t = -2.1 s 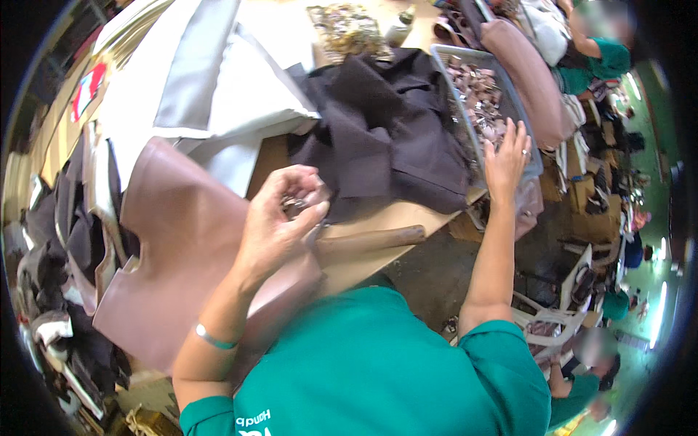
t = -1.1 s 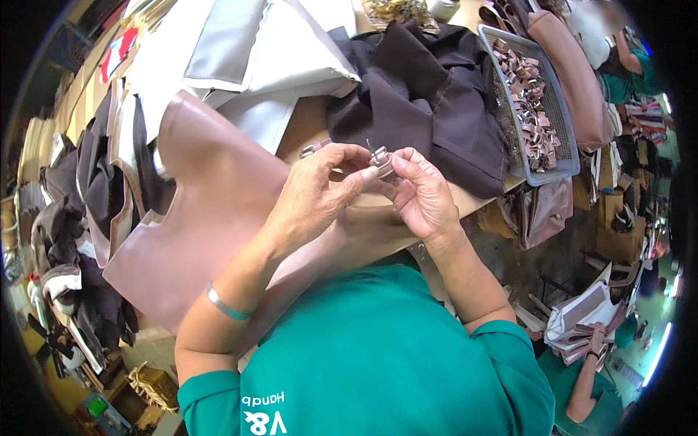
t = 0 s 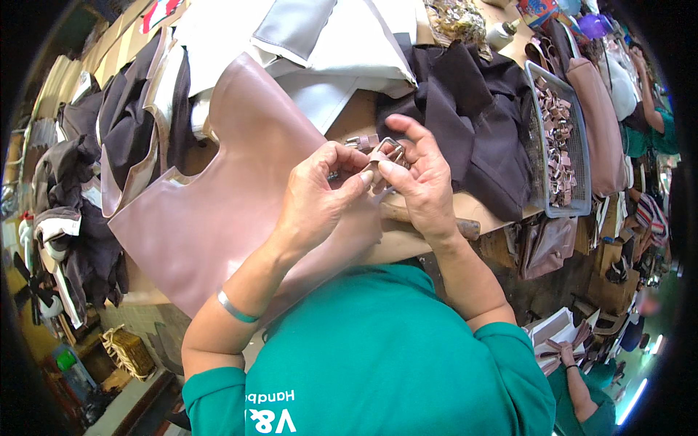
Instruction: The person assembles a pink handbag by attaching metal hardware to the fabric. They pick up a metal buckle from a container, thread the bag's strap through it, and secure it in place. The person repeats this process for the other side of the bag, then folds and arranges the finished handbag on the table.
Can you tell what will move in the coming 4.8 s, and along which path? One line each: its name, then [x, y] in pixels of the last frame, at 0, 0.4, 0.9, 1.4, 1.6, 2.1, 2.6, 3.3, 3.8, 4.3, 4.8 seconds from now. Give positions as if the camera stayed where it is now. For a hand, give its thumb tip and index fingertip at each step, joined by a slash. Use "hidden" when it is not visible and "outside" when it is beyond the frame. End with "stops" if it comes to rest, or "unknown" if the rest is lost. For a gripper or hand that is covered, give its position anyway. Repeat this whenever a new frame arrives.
pink leather handbag shell: [234, 202] [234, 202] [261, 227] [244, 242] [244, 242] [246, 246] [247, 247] [244, 248] [239, 246] [236, 246] [230, 245]
metal buckle with pink tab: [384, 158] [329, 144] [241, 96] [174, 128] [180, 146] [196, 166] [198, 167] [196, 168] stops
left hand: [370, 176]/[365, 164] [240, 173]/[231, 148] [161, 209]/[152, 196] [168, 195]/[162, 178] [178, 200]/[174, 178] [190, 206]/[194, 189] [195, 205]/[194, 193] [198, 207]/[195, 196] [198, 206]/[195, 196] [199, 205]/[194, 197] [195, 200]/[193, 197]
right hand: [382, 162]/[386, 125] [316, 166]/[313, 135] [251, 93]/[240, 84] [165, 142]/[171, 136] [169, 147]/[177, 147] [185, 164]/[194, 163] [186, 165]/[195, 166] [186, 169]/[195, 168] [185, 171]/[194, 166] [184, 173]/[196, 169] [179, 173]/[190, 170]

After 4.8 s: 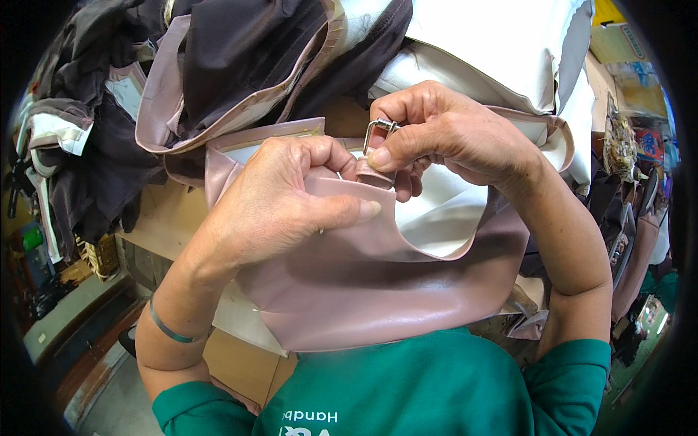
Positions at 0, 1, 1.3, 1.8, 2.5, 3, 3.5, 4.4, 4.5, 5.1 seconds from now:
pink leather handbag shell: [371, 276] [435, 270] [417, 225] [459, 243] [438, 244] [426, 259] [424, 241] stops
metal buckle with pink tab: [377, 154] [322, 132] [275, 105] [419, 162] stops
metal buckle with pink tab: hidden [544, 221] [544, 221] [557, 245] [552, 242] [513, 100] [513, 150] [537, 142] [532, 141] [494, 150]
left hand: [367, 212]/[347, 193] [325, 174]/[331, 160] [272, 130]/[268, 123] [355, 154]/[351, 111] [522, 249]/[509, 233] [479, 187]/[469, 183] [513, 219]/[505, 216] [511, 200]/[495, 199] [511, 197]/[494, 199] [504, 197]/[482, 179]
right hand: [371, 160]/[389, 165] [382, 178]/[378, 115] [566, 215]/[561, 201] [550, 245]/[554, 217] [556, 246]/[552, 230] [510, 94]/[503, 100] [511, 143]/[516, 145] [534, 142]/[528, 143] [530, 138]/[524, 137] [491, 138]/[494, 152]

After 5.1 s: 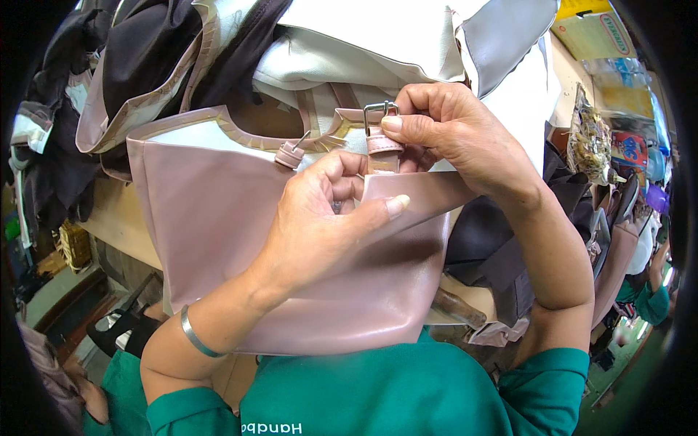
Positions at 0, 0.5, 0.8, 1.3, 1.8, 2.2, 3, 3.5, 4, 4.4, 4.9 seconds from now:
pink leather handbag shell: [294, 240] [294, 240] [295, 239] [294, 233] [295, 232] [295, 232] [297, 235] [296, 236] [286, 240] [286, 282] [183, 328]
metal buckle with pink tab: [383, 135] [387, 131] [388, 139] [388, 142] [385, 146] [385, 146] [386, 151] [388, 150] [397, 159] [414, 169] [545, 35]
left hand: [399, 192]/[380, 172] [370, 170]/[378, 175] [380, 182]/[379, 174] [393, 208]/[382, 186] [388, 202]/[387, 191] [385, 200]/[387, 192] [384, 201]/[387, 198] [378, 202]/[376, 211] [388, 203]/[394, 219] [246, 172]/[233, 130] unknown
right hand: [383, 122]/[395, 140] [376, 148]/[383, 140] [387, 138]/[388, 145] [386, 139]/[396, 152] [381, 149]/[387, 151] [381, 152]/[393, 153] [384, 157]/[398, 159] [383, 158]/[390, 160] [403, 203]/[381, 161] [423, 209]/[404, 180] [502, 265]/[472, 195]

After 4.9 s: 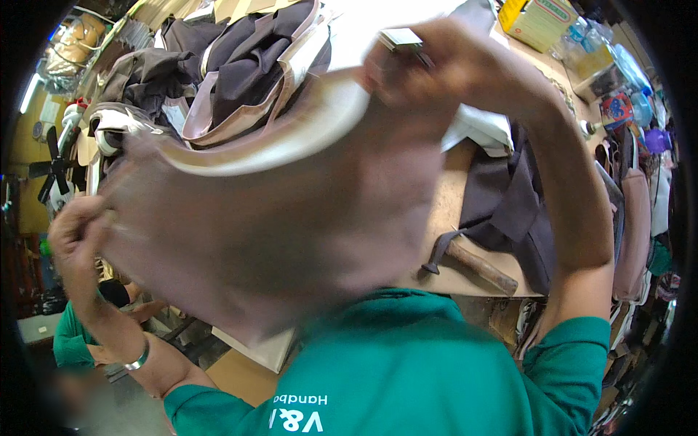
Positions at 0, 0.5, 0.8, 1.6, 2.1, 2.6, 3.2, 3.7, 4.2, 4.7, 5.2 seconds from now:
pink leather handbag shell: [273, 207] [288, 192] [295, 184] [295, 201] [301, 185] [303, 198] [299, 196] [303, 164] [294, 174] [307, 166] [298, 173]
metal buckle with pink tab: [401, 46] [420, 148] [416, 154] [405, 168] stops
wooden-handled hammer: [469, 259] [469, 259] [469, 259] [433, 217] [458, 201] [387, 234] [413, 246] [456, 233] [466, 252] stops
left hand: [105, 222]/[104, 211] [307, 338]/[304, 302] [341, 255]/[346, 245] [303, 197]/[332, 175] [263, 142]/[285, 93] [298, 148]/[326, 111] [298, 145]/[323, 109] [307, 170]/[330, 168] [223, 166]/[246, 117] [317, 183]/[350, 169] [352, 218]/[362, 213]
right hand: [391, 90]/[384, 85] [404, 189]/[384, 185] [397, 215]/[382, 197] [431, 224]/[423, 199] [441, 217]/[468, 176] [390, 256]/[390, 225] [413, 255]/[404, 226] [447, 242]/[451, 213] [461, 226]/[470, 220] [591, 217]/[588, 213] [476, 173]/[471, 166]

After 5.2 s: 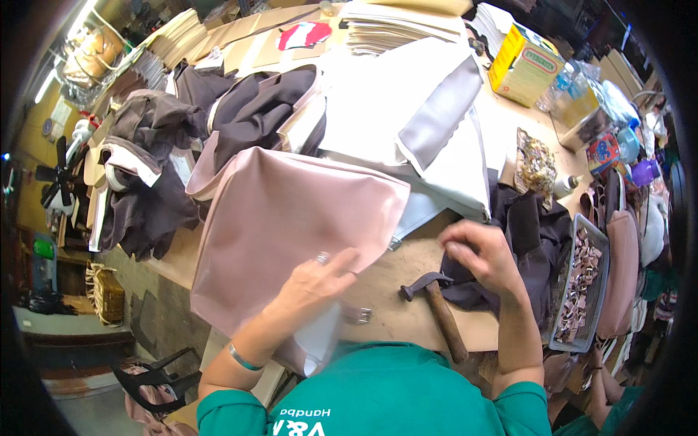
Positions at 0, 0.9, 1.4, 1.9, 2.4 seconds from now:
pink leather handbag shell: [289, 240] [294, 254] [279, 239] stops
dark bag lining with pink trim: [262, 114] [246, 89] [352, 68] [424, 139] [422, 171]
left hand: [336, 285]/[345, 281] [345, 316]/[354, 307] [272, 161]/[253, 123] [365, 203]/[379, 197] [370, 254]/[367, 252]
right hand: [450, 246]/[447, 239] outside [488, 67]/[483, 56] [494, 168]/[496, 157] [463, 179]/[460, 169]

